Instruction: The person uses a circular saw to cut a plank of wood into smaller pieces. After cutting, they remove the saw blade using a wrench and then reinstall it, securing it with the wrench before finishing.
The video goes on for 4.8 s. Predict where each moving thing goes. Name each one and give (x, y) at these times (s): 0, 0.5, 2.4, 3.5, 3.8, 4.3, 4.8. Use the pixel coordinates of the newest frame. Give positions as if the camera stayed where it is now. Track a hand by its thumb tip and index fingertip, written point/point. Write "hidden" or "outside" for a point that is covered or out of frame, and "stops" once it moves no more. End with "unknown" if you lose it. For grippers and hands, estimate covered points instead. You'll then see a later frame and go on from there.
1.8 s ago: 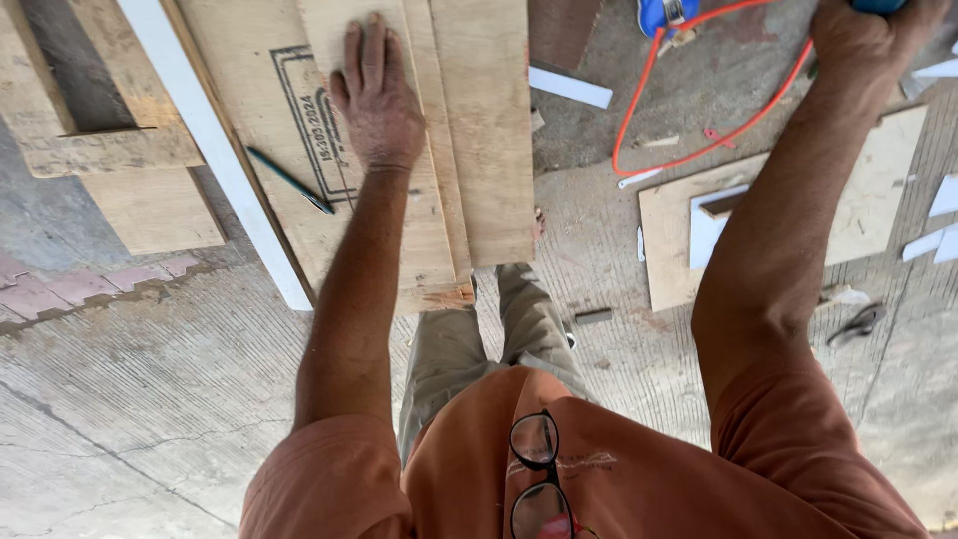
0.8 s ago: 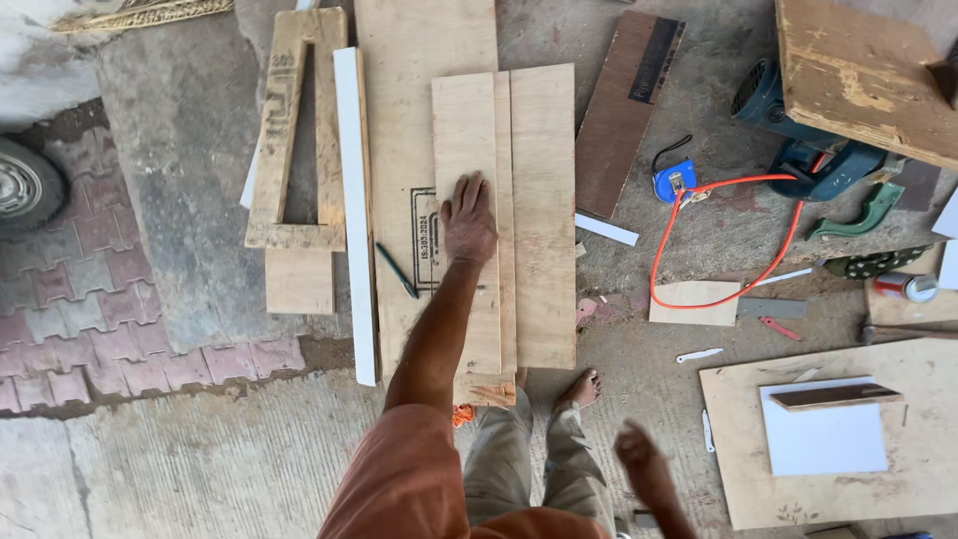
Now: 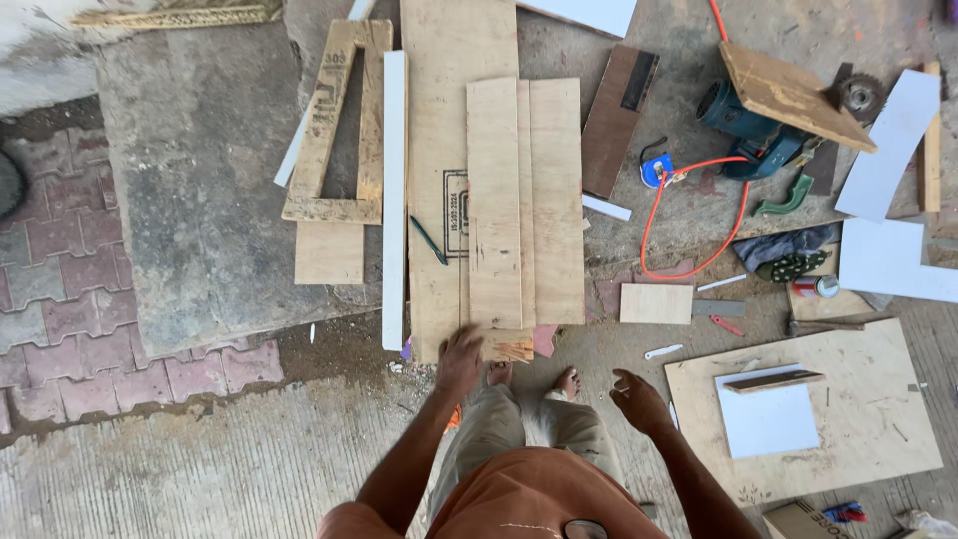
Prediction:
right hand: (607, 387)/(611, 363) (586, 384)/(584, 360) (597, 119)/(621, 99) (617, 120)/(641, 100) (613, 115)/(636, 95) (614, 104)/(639, 85) (611, 119)/(635, 101)

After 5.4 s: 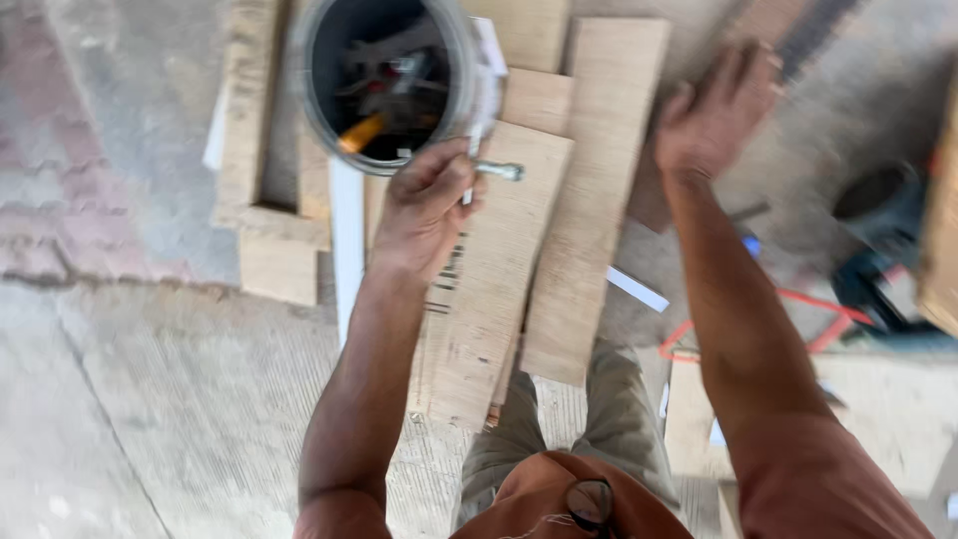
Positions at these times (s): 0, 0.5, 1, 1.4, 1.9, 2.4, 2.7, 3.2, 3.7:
teal circular saw with plywood base: (903, 247) (903, 247) (906, 230) (901, 237) (813, 300) (812, 294) (807, 297) (792, 291) (766, 277)
metal T-shaped socket wrench: (489, 169) (515, 311) (589, 310) (562, 331) (598, 326) (768, 298) (817, 296) (833, 288) (833, 292)
left hand: (459, 168)/(467, 147) (501, 308)/(505, 301) (575, 305)/(578, 301) (546, 318)/(548, 315) (580, 315)/(583, 309) (722, 284)/(717, 272) (766, 265)/(756, 255) (781, 275)/(766, 261) (766, 277)/(761, 255)
right hand: (693, 76)/(757, 31) (604, 134)/(640, 87) (820, 251)/(766, 227) (853, 229)/(817, 216) (797, 293)/(854, 294) (795, 297)/(852, 293) (793, 304)/(844, 294) (778, 302)/(833, 293) (766, 304)/(825, 294)

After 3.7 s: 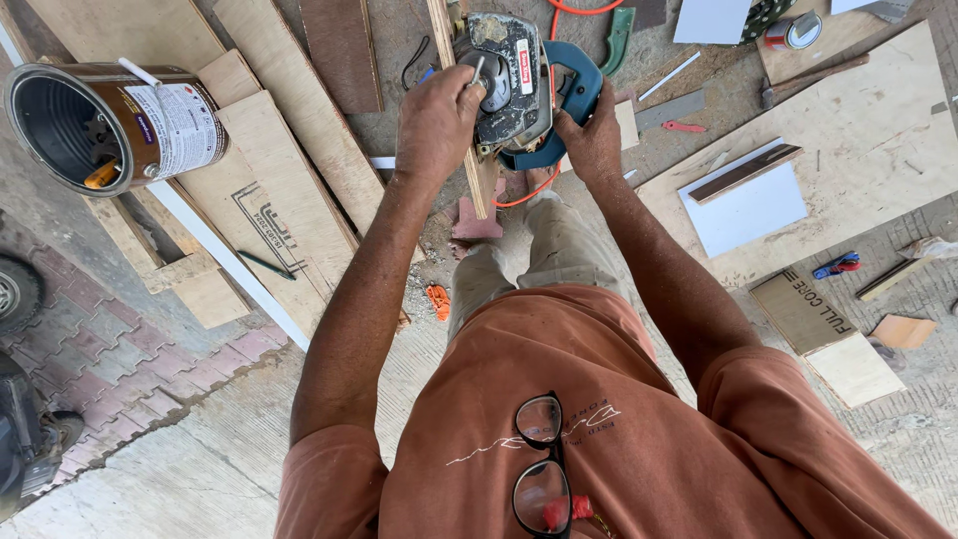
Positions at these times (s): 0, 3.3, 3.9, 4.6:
round toothed saw blade: hidden hidden (465, 2) outside
left hand: (483, 91)/(473, 78) (466, 203)/(461, 191) (437, 11)/outside outside

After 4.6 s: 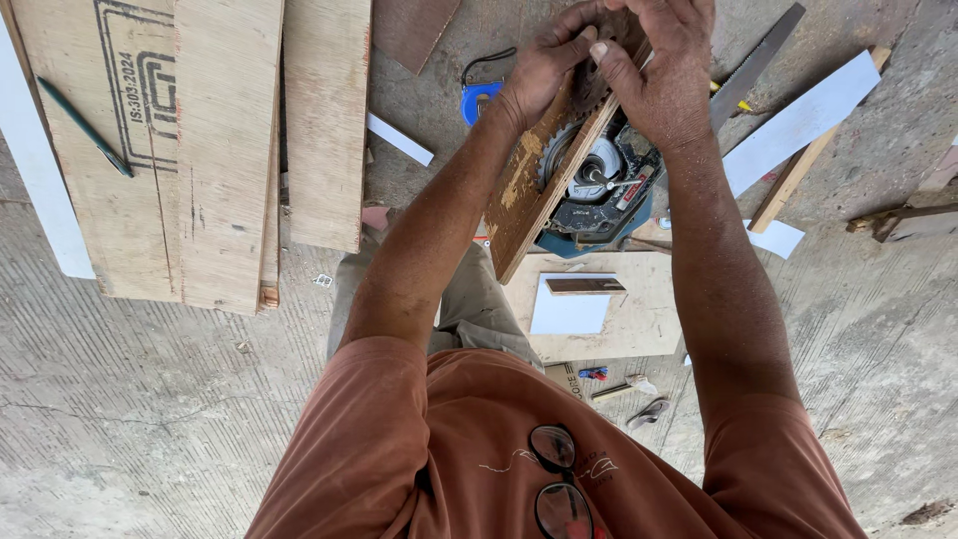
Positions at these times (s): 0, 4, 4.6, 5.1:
teal circular saw with plywood base: (591, 180) hidden (520, 146) (561, 154)
left hand: (616, 8)/outside (506, 113)/(503, 114) (504, 126)/(508, 120) (519, 57)/(505, 72)

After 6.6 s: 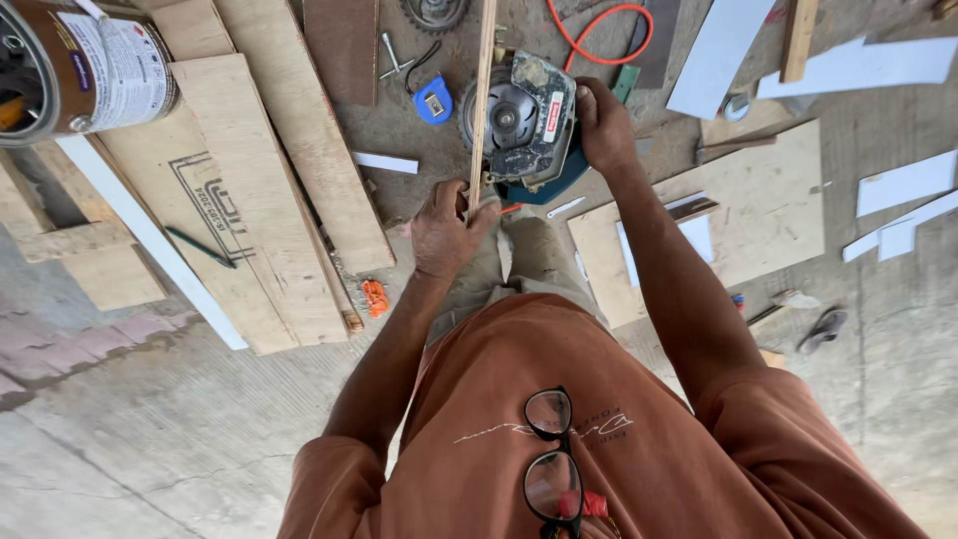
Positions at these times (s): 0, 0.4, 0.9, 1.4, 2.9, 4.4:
teal circular saw with plywood base: (524, 123) (482, 130) (480, 134) (501, 146) (529, 120) (506, 121)
left hand: (490, 200)/(465, 187) (413, 183)/(400, 170) (409, 190)/(394, 168) (439, 202)/(426, 184) (548, 131)/(531, 65) outside
right hand: (582, 91)/(575, 86) (525, 131)/(539, 81) (512, 103)/(485, 70) (543, 124)/(508, 74) (557, 117)/(571, 90) (510, 170)/(530, 154)

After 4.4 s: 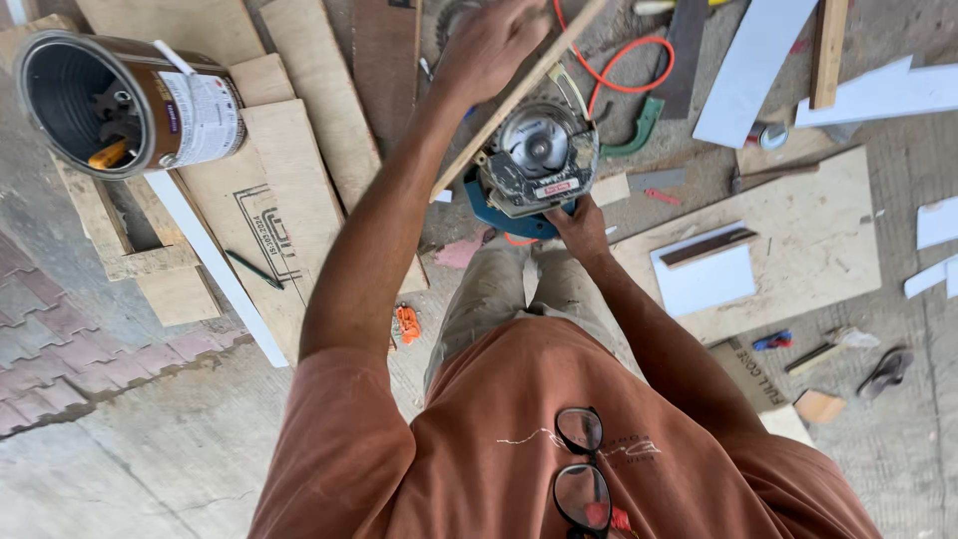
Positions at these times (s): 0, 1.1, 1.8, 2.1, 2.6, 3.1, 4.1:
teal circular saw with plywood base: (536, 154) (532, 133) (511, 125) (507, 127) (506, 127) (514, 126) (538, 112)
left hand: (565, 21)/outside (528, 115)/(525, 109) (507, 121)/(485, 107) (501, 117)/(482, 110) (490, 117)/(494, 110) (510, 115)/(510, 104) (546, 95)/(538, 93)
right hand: (539, 200)/(559, 185) (595, 222)/(612, 190) (646, 246)/(663, 227) (660, 242)/(677, 223) (667, 237)/(684, 221) (681, 253)/(698, 237) (717, 232)/(709, 226)

